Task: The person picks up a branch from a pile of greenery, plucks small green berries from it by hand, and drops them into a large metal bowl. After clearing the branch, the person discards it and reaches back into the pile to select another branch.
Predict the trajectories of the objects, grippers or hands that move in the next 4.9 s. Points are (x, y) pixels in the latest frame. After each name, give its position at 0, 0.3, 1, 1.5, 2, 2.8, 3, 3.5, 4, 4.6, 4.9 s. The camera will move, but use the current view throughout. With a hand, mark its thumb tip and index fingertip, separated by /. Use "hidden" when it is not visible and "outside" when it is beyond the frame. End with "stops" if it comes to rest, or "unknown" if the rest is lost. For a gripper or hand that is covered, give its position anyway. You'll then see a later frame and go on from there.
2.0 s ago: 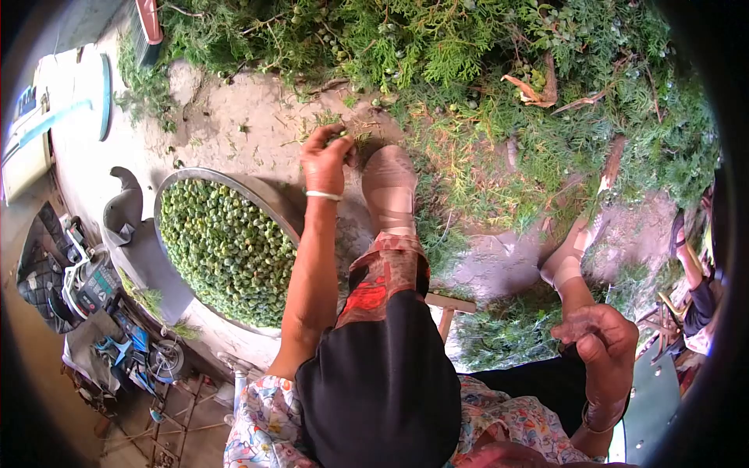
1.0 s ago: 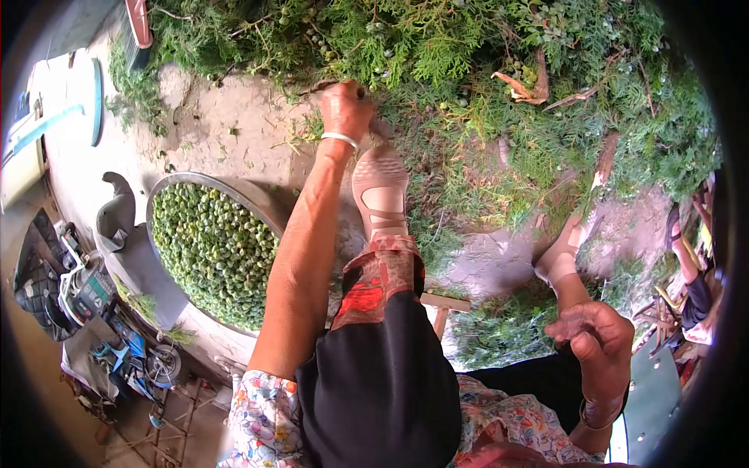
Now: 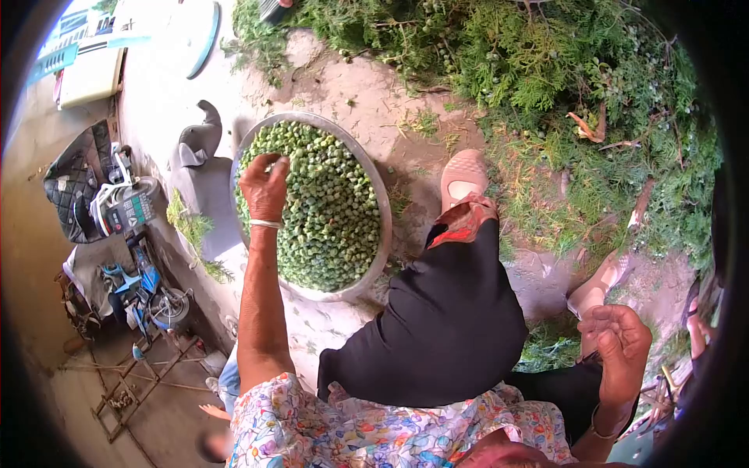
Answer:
small leafy cypress sprig: hidden hidden hidden hidden hidden (298, 165) (273, 200) (355, 439) outside outside outside
left hand: (284, 159)/(281, 157) (376, 106)/(356, 84) (407, 99)/(405, 98) (280, 210)/(280, 197) (339, 196)/(311, 171) (308, 170)/(304, 164) (268, 200)/(266, 191) (316, 423)/(348, 430) outside outside outside
right hand: (601, 331)/(599, 316) (602, 325)/(598, 308) (608, 303)/(603, 291) (601, 302)/(602, 286) (591, 301)/(595, 283) (598, 298)/(604, 278) (604, 294)/(610, 272) outside outside outside outside

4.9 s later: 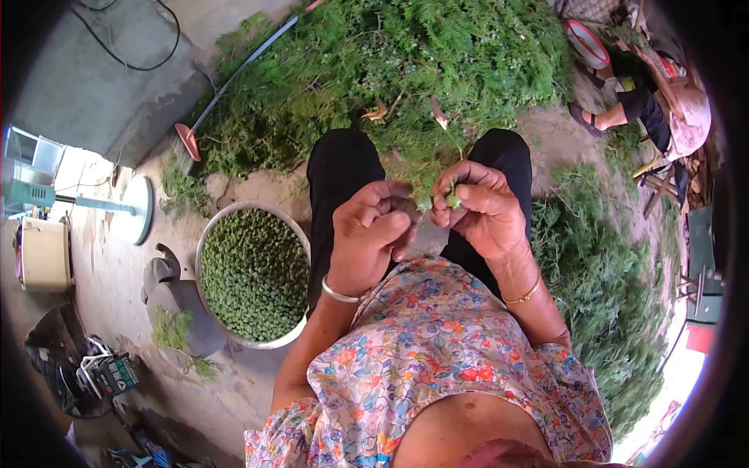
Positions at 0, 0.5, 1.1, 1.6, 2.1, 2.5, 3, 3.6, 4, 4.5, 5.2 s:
small leafy cypress sprig: (452, 199) (421, 201) (413, 208) hidden hidden hidden hidden hidden hidden hidden hidden
small green berry cluster: hidden hidden hidden hidden hidden hidden hidden (243, 234) (279, 232) (297, 238) (315, 248)
handful of green berries: (400, 209) (398, 210) (376, 211) (360, 212) (241, 260) hidden hidden hidden hidden hidden hidden
left hand: (400, 215)/(407, 196) (408, 212)/(409, 199) (402, 207)/(411, 214) (349, 192)/(370, 186) (230, 254)/(237, 249) (220, 251)/(216, 248) (234, 230)/(236, 222) (234, 237)/(238, 229) (270, 237)/(274, 228) (289, 241)/(292, 223) (310, 251)/(314, 245)
right hand: (460, 189)/(449, 182) (436, 192)/(430, 190) (420, 194)/(418, 204) (436, 191)/(433, 186) (428, 208)/(427, 205) (413, 219)/(413, 210) (416, 218)/(418, 207) (308, 199)/(300, 187) (292, 235)/(289, 227) (306, 241)/(310, 243) (326, 243)/(326, 244)

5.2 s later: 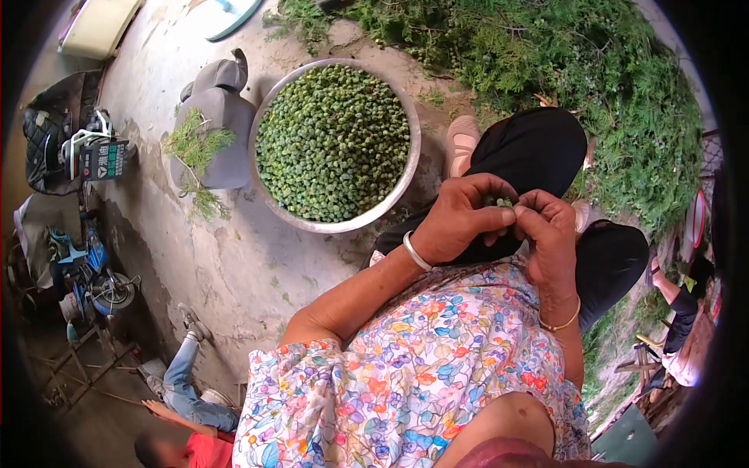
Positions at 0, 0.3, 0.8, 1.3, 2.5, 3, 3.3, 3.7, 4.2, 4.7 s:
cypress branch with berries: hidden hidden hidden hidden hidden (512, 56) (630, 94) (656, 133) stops
small green berry cluster: (506, 205) (530, 206) hidden hidden hidden hidden hidden hidden hidden hidden
left hand: (508, 207)/(509, 201) (499, 214)/(507, 213) (338, 102)/(333, 97) (394, 85)/(387, 80) (440, 56)/(435, 43) (523, 48)/(522, 47) (627, 55)/(626, 58) (666, 104)/(663, 106) (644, 115)/(643, 110) (647, 130)/(648, 126)
right hand: (520, 210)/(517, 210) (546, 204)/(540, 204) (571, 220)/(570, 220) (578, 222)/(585, 217) (586, 184)/(586, 174) (601, 146)/(603, 133) (638, 127)/(642, 121) (648, 140)/(648, 137) (653, 131)/(655, 133) (653, 138)/(654, 136)

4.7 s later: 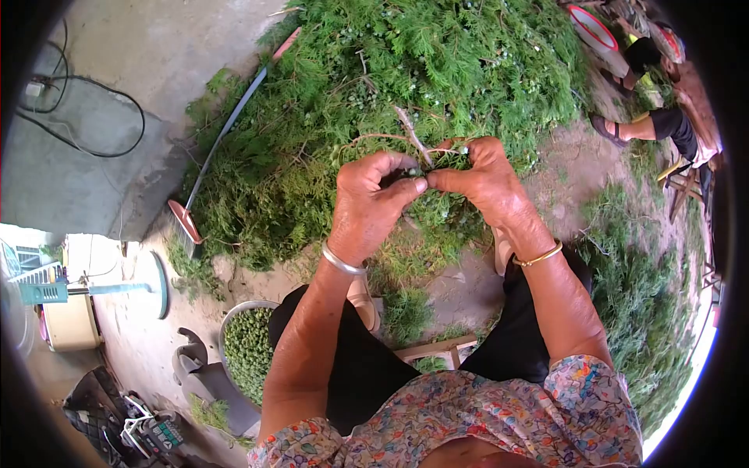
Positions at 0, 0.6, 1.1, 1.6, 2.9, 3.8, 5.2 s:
cypress branch with berries: (431, 167) (432, 161) (421, 166) (439, 154) (443, 163) (447, 168) (444, 161)
left hand: (417, 181)/(415, 172) (383, 164)/(390, 156) (424, 166)/(421, 167) (361, 144)/(380, 140) (428, 186)/(414, 168) (425, 173)/(426, 176) (364, 161)/(376, 167)
right hand: (432, 178)/(434, 168) (435, 175)/(446, 176) (431, 180)/(427, 178) (435, 154)/(437, 155) (439, 148)/(437, 141) (449, 147)/(435, 145) (451, 138)/(438, 166)

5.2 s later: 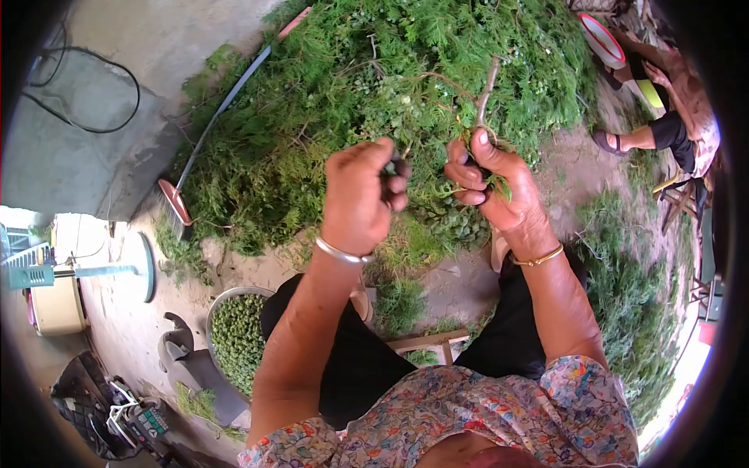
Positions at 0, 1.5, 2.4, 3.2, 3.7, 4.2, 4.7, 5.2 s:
cypress branch with berries: (470, 152) (438, 159) (444, 157) (466, 145) (453, 146) stops
handful of green berries: hidden (390, 159) (407, 193) (412, 173) (419, 184) (388, 175) (360, 167) (343, 161)
left hand: (384, 144)/(396, 152) (414, 156)/(411, 151) (423, 158)/(421, 162) (403, 146)/(411, 152) (420, 160)/(426, 161) (400, 142)/(406, 132) (363, 127)/(366, 138) (346, 129)/(351, 129)
right hand: (481, 129)/(463, 156) (435, 158)/(441, 177) (452, 159)/(456, 176) (479, 133)/(480, 156) (464, 139)/(466, 161) (477, 139)/(479, 162) (469, 144)/(471, 163) (472, 140)/(472, 162)

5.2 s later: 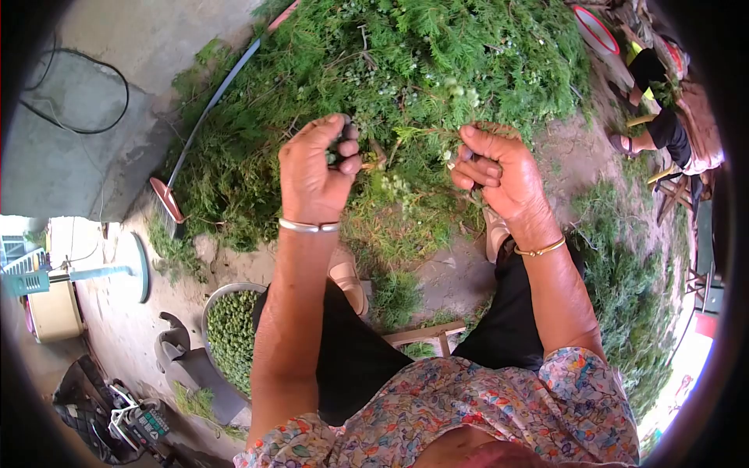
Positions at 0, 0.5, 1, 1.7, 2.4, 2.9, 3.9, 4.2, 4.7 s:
cypress branch with berries: (452, 138) (444, 142) (438, 149) (440, 176) (449, 178) (454, 177) (458, 222) (480, 260) (544, 387)
handful of green berries: (335, 152) hidden hidden (379, 168) (360, 159) (347, 153) (188, 363) hidden hidden
left hand: (337, 119)/(342, 119) (433, 155)/(431, 161) (426, 162)/(422, 156) (380, 127)/(393, 144) (430, 167)/(426, 163) (356, 133)/(362, 134) (177, 352)/(180, 344) (214, 381)/(210, 371) (202, 385)/(199, 378)
right hand: (468, 128)/(467, 151) (453, 132)/(455, 158) (448, 139)/(455, 165) (422, 189)/(450, 205) (436, 188)/(447, 204) (449, 166)/(458, 187) (438, 184)/(455, 201) (465, 225)/(477, 242) (565, 382)/(551, 390)

